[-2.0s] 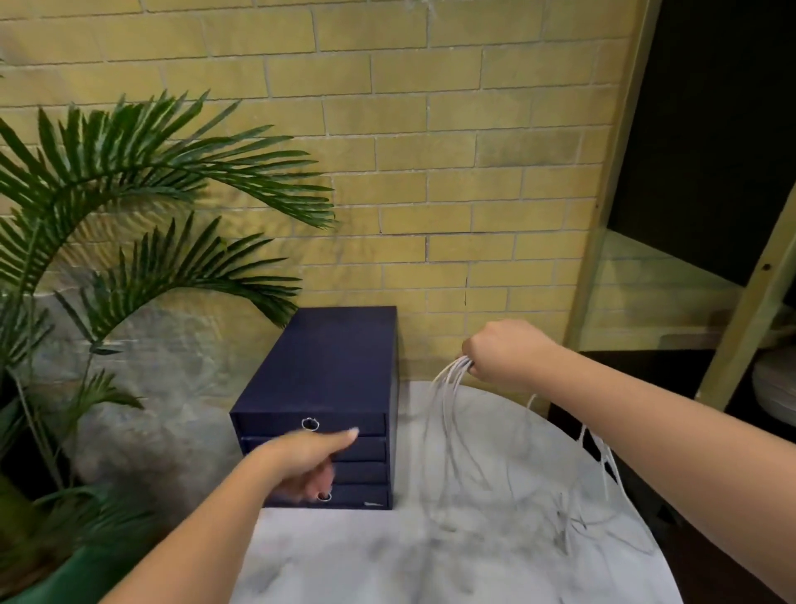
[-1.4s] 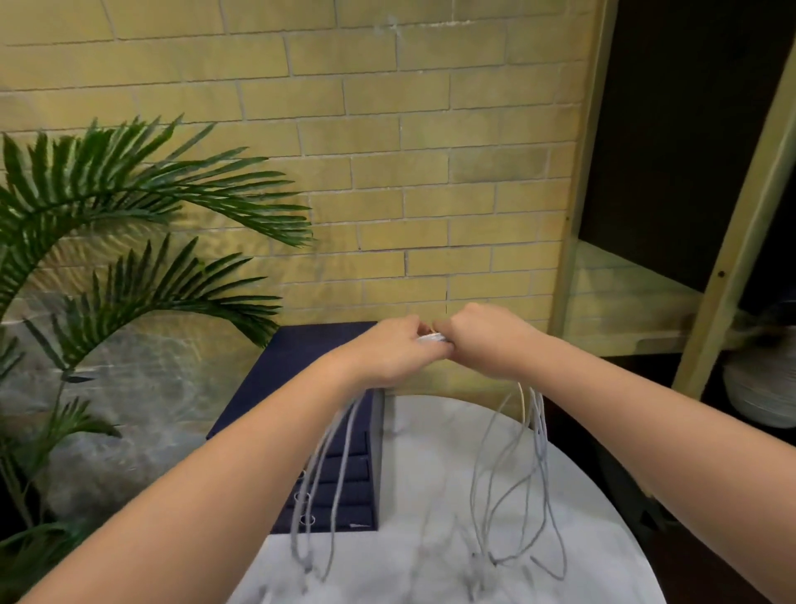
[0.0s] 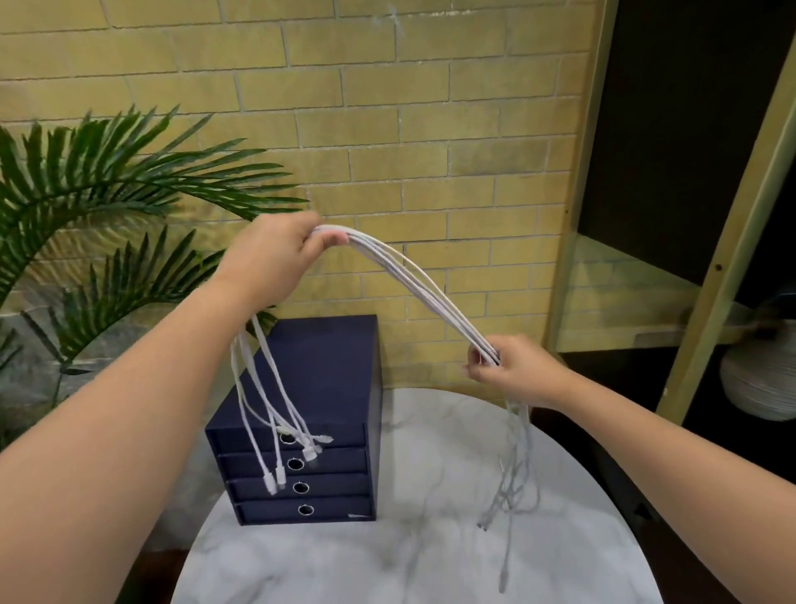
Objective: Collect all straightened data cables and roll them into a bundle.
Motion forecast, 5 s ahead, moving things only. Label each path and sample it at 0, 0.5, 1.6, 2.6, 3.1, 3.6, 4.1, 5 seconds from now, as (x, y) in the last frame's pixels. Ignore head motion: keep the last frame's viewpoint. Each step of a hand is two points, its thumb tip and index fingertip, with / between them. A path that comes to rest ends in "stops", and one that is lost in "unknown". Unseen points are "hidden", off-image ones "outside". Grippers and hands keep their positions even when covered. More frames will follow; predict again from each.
bunch of white data cables: (410, 276) (401, 292) (397, 296) (412, 339) (409, 335) (394, 325) (405, 354) (426, 292)
left hand: (344, 228)/(315, 252) (317, 210)/(297, 240) (337, 256)/(304, 272) (397, 318)/(362, 328) (369, 305)/(335, 319) (299, 283)/(277, 296) (291, 386)/(258, 384) (441, 296)/(408, 316)
right hand: (460, 370)/(479, 370) (481, 428)/(519, 430) (455, 351)/(466, 365) (410, 362)/(400, 322) (428, 361)/(427, 371) (504, 384)/(513, 398) (513, 346)/(524, 359) (440, 297)/(454, 306)

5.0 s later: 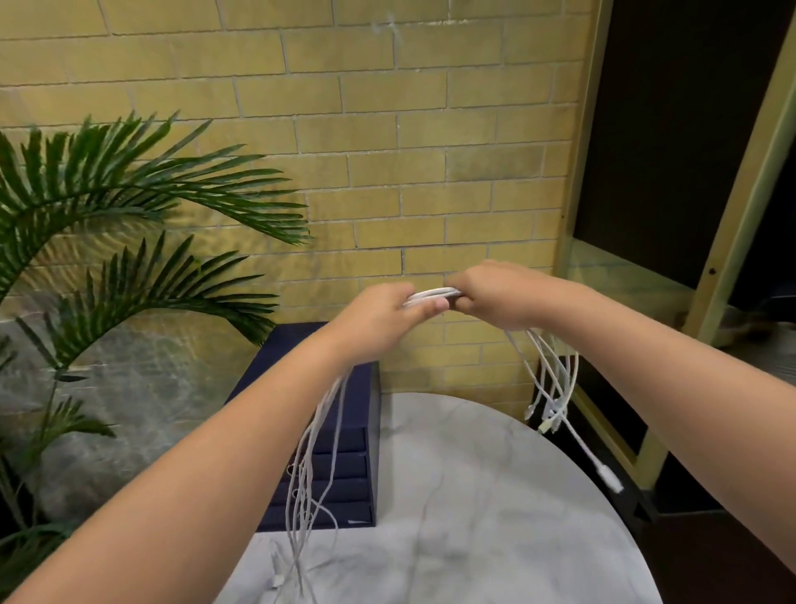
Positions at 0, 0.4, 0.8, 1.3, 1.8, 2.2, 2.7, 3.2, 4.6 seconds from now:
bunch of white data cables: (429, 295) (400, 261) (386, 269) (352, 276) (347, 336) (346, 374) (338, 386) (412, 430) (446, 441)
left hand: (444, 299)/(411, 319) (392, 249)/(350, 270) (377, 256)/(335, 273) (319, 259)/(291, 284) (304, 337)/(280, 349) (303, 388)/(278, 393) (294, 393)/(287, 390) (433, 462)/(418, 479) (463, 249)/(473, 265)
right hand: (443, 300)/(456, 309) (461, 322)/(475, 337) (466, 347)/(490, 368) (494, 368)/(507, 371) (510, 363)/(519, 372) (513, 369)/(524, 380) (502, 385)/(518, 394) (472, 401)/(498, 409) (435, 339)/(424, 331)

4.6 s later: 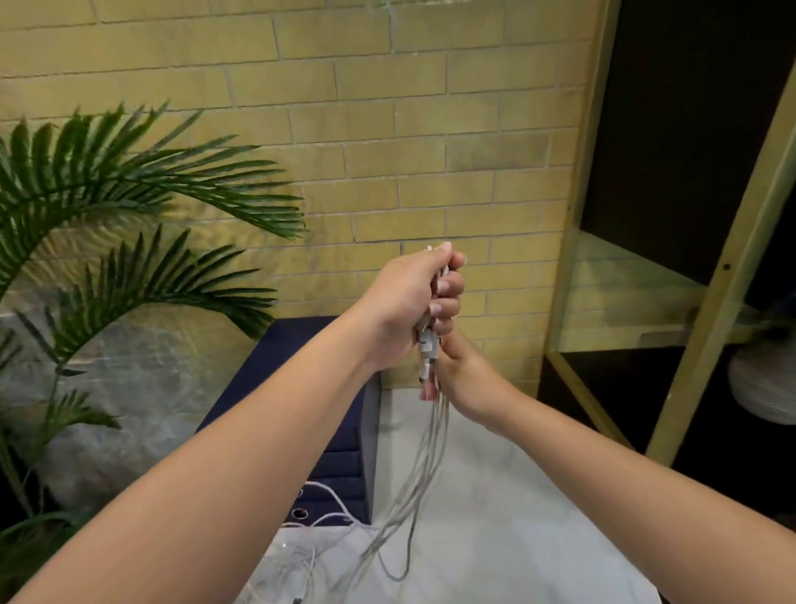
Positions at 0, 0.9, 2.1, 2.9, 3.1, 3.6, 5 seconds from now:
bunch of white data cables: (429, 448) (414, 382) (419, 361) (418, 378) (432, 366) (451, 356) (452, 357)
left hand: (450, 244)/(459, 262) (458, 300)/(469, 313) (405, 327)/(409, 359) (418, 368)/(416, 402) (437, 371)/(421, 411) (439, 334)/(423, 382) (450, 335)/(428, 377)
right hand: (423, 340)/(411, 331) (418, 410)/(418, 419) (429, 350)/(440, 359) (436, 366)/(439, 372) (440, 366)/(442, 368) (432, 385)/(419, 369) (447, 368)/(437, 361)

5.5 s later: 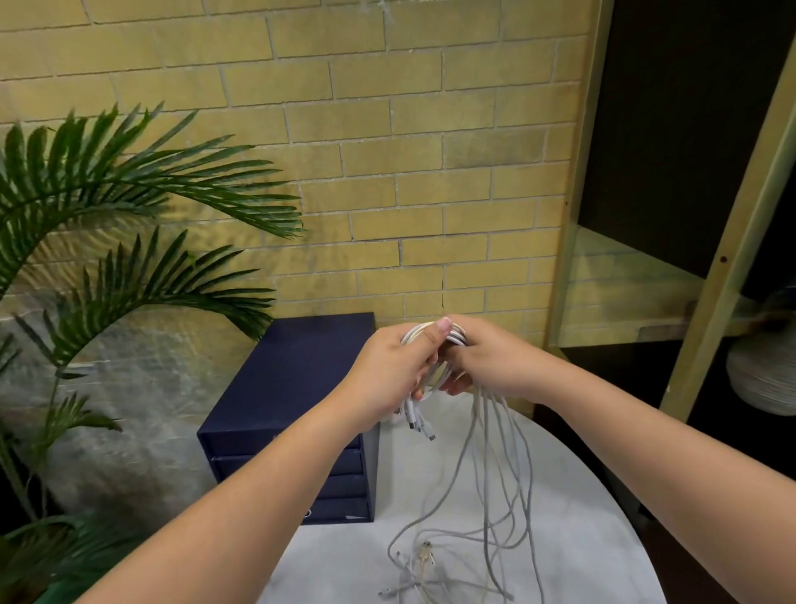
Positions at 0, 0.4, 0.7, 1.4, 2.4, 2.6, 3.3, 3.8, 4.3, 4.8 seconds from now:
bunch of white data cables: (445, 349) (447, 347) (449, 347) (428, 358) (420, 355) (418, 353) (376, 319) (408, 347) (410, 347) (420, 325)
left hand: (443, 318)/(426, 362) (448, 321)/(429, 362) (454, 319)/(442, 366) (417, 322)/(395, 370) (410, 311)/(391, 360) (408, 312)/(389, 359) (349, 269)/(341, 316) (396, 297)/(386, 346) (395, 296)/(390, 355) (381, 244)/(407, 295)
right hand: (442, 346)/(424, 351) (439, 367)/(418, 365) (452, 361)/(428, 364) (439, 339)/(435, 341) (446, 346)/(430, 335) (455, 346)/(441, 346) (531, 341)/(529, 346) (432, 374)/(415, 302) (432, 324)/(454, 344) (403, 387)/(401, 398)

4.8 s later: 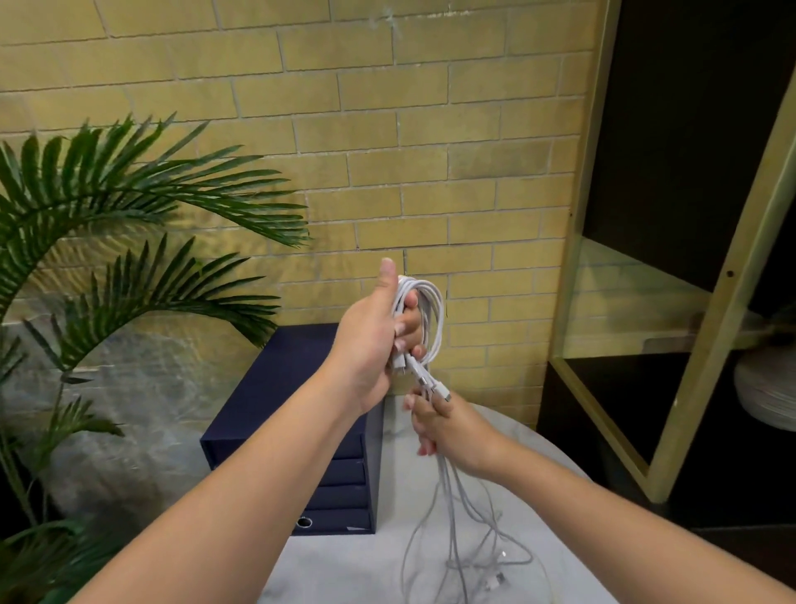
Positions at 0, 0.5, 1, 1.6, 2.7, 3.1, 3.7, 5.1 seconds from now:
bunch of white data cables: (425, 336) (402, 364) (398, 349) (424, 405) (416, 396) (400, 386) (380, 352) (382, 357)
left hand: (388, 256)/(414, 307) (383, 294)/(393, 309) (422, 361)/(417, 366) (436, 408)/(414, 436) (413, 353)/(399, 409) (395, 338)/(382, 393) (361, 303)/(360, 352) (364, 305)/(361, 355)
right hand: (408, 397)/(406, 409) (407, 436)/(409, 433) (414, 399)/(422, 421) (431, 413)/(432, 389) (438, 387)/(439, 382) (438, 399)/(451, 396) (483, 476)/(494, 489) (537, 481)/(532, 482)

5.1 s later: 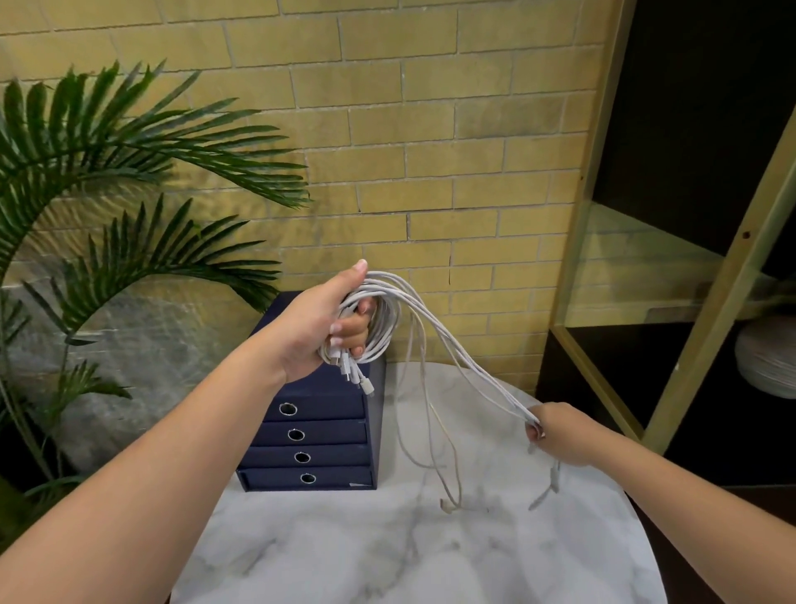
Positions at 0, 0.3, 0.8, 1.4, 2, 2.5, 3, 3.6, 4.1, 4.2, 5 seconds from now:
bunch of white data cables: (386, 318) (403, 336) (402, 355) (410, 366) (410, 360) (405, 356) (403, 365) (422, 372) (429, 353) (429, 340) (423, 327)
left hand: (368, 262)/(364, 313) (392, 285)/(386, 335) (401, 305)/(386, 360) (416, 315)/(396, 367) (416, 317)/(404, 358) (412, 307)/(398, 349) (413, 314)/(390, 369) (420, 309)/(408, 368) (385, 276)/(402, 332) (373, 270)/(395, 323) (390, 286)/(404, 323)
right hand: (536, 441)/(531, 442) (468, 433)/(463, 360) (427, 323)/(432, 347) (441, 333)/(451, 342) (441, 346)/(443, 341) (430, 351)/(438, 330) (433, 332)/(446, 342) (431, 340)/(450, 349) (465, 312)/(418, 353) (464, 316)/(407, 351) (406, 348)/(399, 347)

